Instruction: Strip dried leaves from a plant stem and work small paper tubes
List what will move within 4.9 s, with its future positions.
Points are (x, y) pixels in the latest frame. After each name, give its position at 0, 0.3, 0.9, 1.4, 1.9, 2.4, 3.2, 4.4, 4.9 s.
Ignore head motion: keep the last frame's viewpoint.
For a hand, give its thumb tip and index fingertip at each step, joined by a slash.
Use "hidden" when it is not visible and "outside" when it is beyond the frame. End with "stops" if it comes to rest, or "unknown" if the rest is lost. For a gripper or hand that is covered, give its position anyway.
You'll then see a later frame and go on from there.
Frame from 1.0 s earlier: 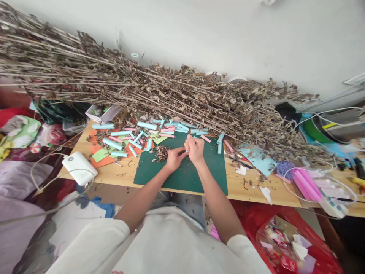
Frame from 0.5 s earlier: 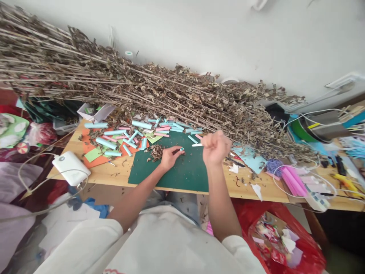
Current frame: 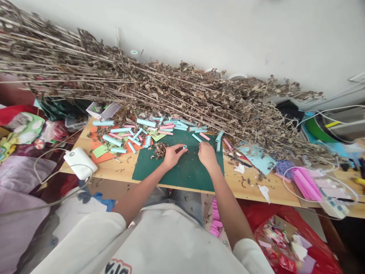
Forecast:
thin white stick: (206, 151) (208, 154) (211, 161) (211, 161) (211, 161) (211, 161) (211, 161) (211, 161) hidden
right hand: (202, 147)/(198, 146) (195, 150)/(193, 144) (189, 150)/(190, 150) (196, 148)/(199, 147) (189, 151)/(188, 151) (192, 152)/(190, 147) (192, 146)/(194, 144) (189, 151)/(186, 150) (189, 150)/(183, 144)

